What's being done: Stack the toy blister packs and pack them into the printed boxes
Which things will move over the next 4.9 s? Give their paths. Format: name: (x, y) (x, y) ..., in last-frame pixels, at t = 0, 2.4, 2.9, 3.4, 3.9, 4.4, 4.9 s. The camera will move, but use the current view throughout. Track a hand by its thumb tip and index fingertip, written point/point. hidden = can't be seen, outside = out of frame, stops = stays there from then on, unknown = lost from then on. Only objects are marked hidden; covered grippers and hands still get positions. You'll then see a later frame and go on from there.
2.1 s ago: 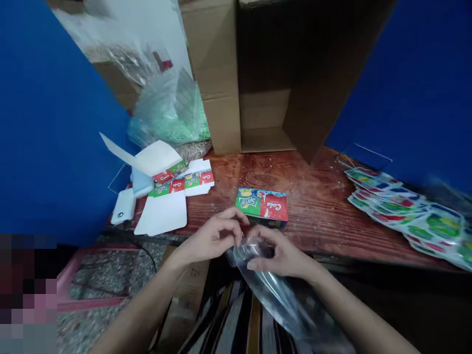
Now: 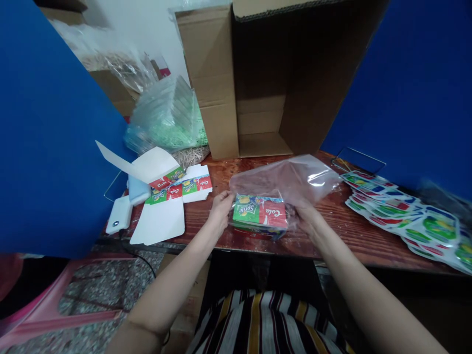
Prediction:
red and green Cola/Sprite printed box: (260, 213) (260, 212) (261, 212) (260, 214) (260, 212) (275, 239) (277, 238)
clear plastic bag: (280, 189) (265, 203) (264, 207) (263, 212) (263, 212) (275, 252) (279, 257)
left hand: (240, 191)/(234, 196) (250, 230)/(234, 195) (247, 229)/(235, 193) (249, 237)/(231, 191) (256, 232)/(248, 212) (249, 227)/(254, 229) (257, 267)/(250, 269)
right hand: (281, 198)/(290, 203) (270, 229)/(283, 200) (269, 231)/(283, 199) (268, 234)/(284, 199) (263, 233)/(266, 214) (310, 233)/(284, 235) (308, 269)/(304, 265)

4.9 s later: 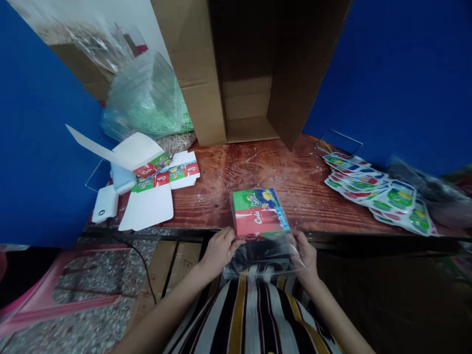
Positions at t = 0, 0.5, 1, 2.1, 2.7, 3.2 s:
red and green Cola/Sprite printed box: (260, 213) (264, 211) (263, 213) (264, 212) (264, 211) (271, 220)
clear plastic bag: (262, 231) (265, 230) (266, 229) (266, 228) (265, 225) (271, 227)
left hand: (242, 240)/(236, 243) (244, 244)/(237, 248) (245, 267)/(240, 270) (245, 265)/(241, 270) (247, 259)/(242, 265) (246, 251)/(240, 259)
right hand: (287, 239)/(285, 236) (296, 245)/(294, 247) (251, 280)/(250, 272) unknown

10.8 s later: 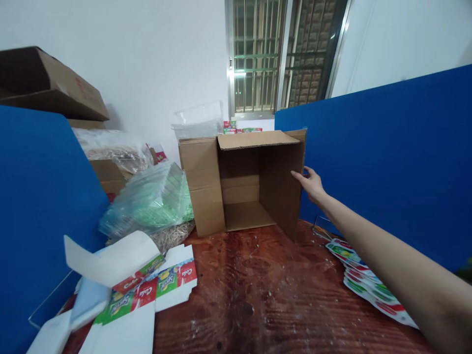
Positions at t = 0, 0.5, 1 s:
large open brown cardboard carton: (247, 183) (248, 181) (256, 192)
right hand: (293, 171)/(300, 166) (293, 172)/(293, 178) (323, 168)/(320, 172)

